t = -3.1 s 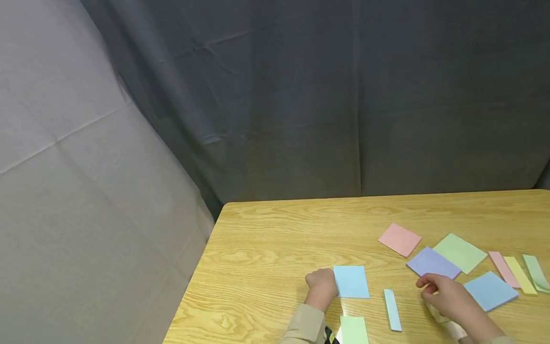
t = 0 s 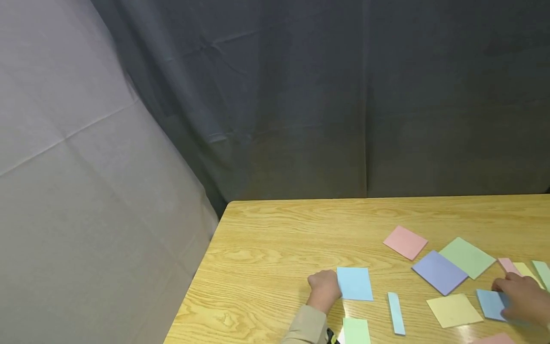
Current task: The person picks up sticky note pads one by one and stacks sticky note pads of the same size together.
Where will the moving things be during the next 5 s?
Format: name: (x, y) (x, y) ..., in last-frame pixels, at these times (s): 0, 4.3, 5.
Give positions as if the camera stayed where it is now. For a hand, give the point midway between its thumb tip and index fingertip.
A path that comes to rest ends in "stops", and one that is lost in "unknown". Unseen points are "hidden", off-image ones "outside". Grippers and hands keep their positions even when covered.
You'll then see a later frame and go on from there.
blue rectangular sticky note pad: hidden (443, 304) (427, 302)

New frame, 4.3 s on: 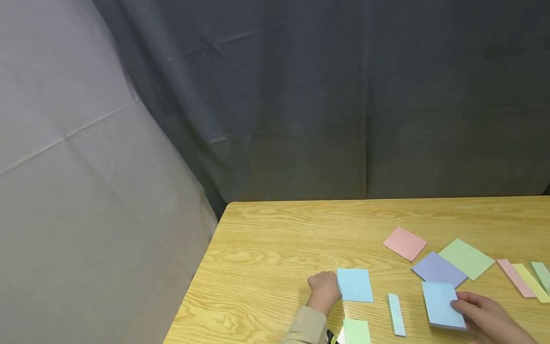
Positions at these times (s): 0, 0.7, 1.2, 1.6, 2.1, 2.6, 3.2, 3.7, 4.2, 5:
blue rectangular sticky note pad: (443, 305) (427, 303) (416, 304) (409, 304) (400, 307) (387, 313) (376, 320) (366, 331) (359, 337) (358, 337)
right hand: (455, 296) (439, 294) (428, 295) (422, 294) (411, 300) (398, 305) (388, 312) (378, 325) (372, 333) (374, 333)

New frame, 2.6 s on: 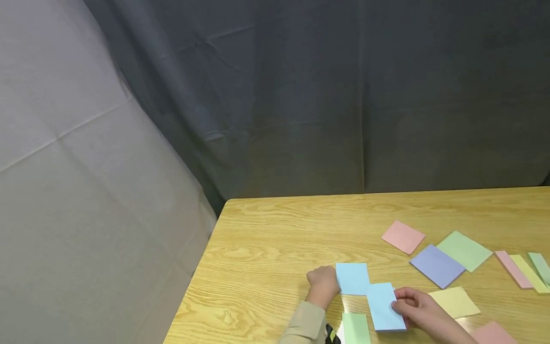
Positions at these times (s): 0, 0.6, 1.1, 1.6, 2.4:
blue rectangular sticky note pad: (385, 307) (374, 314) (364, 325) (358, 331) (357, 331)
right hand: (396, 299) (386, 306) (376, 318) (371, 326) (372, 326)

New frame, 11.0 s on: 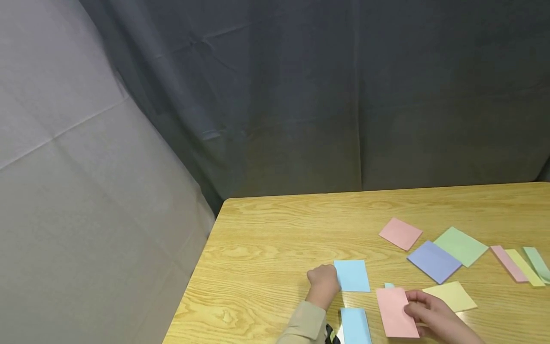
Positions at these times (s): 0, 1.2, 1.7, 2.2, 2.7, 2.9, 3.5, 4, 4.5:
pink rectangular sticky note pad: (397, 312) hidden hidden hidden (355, 326) stops

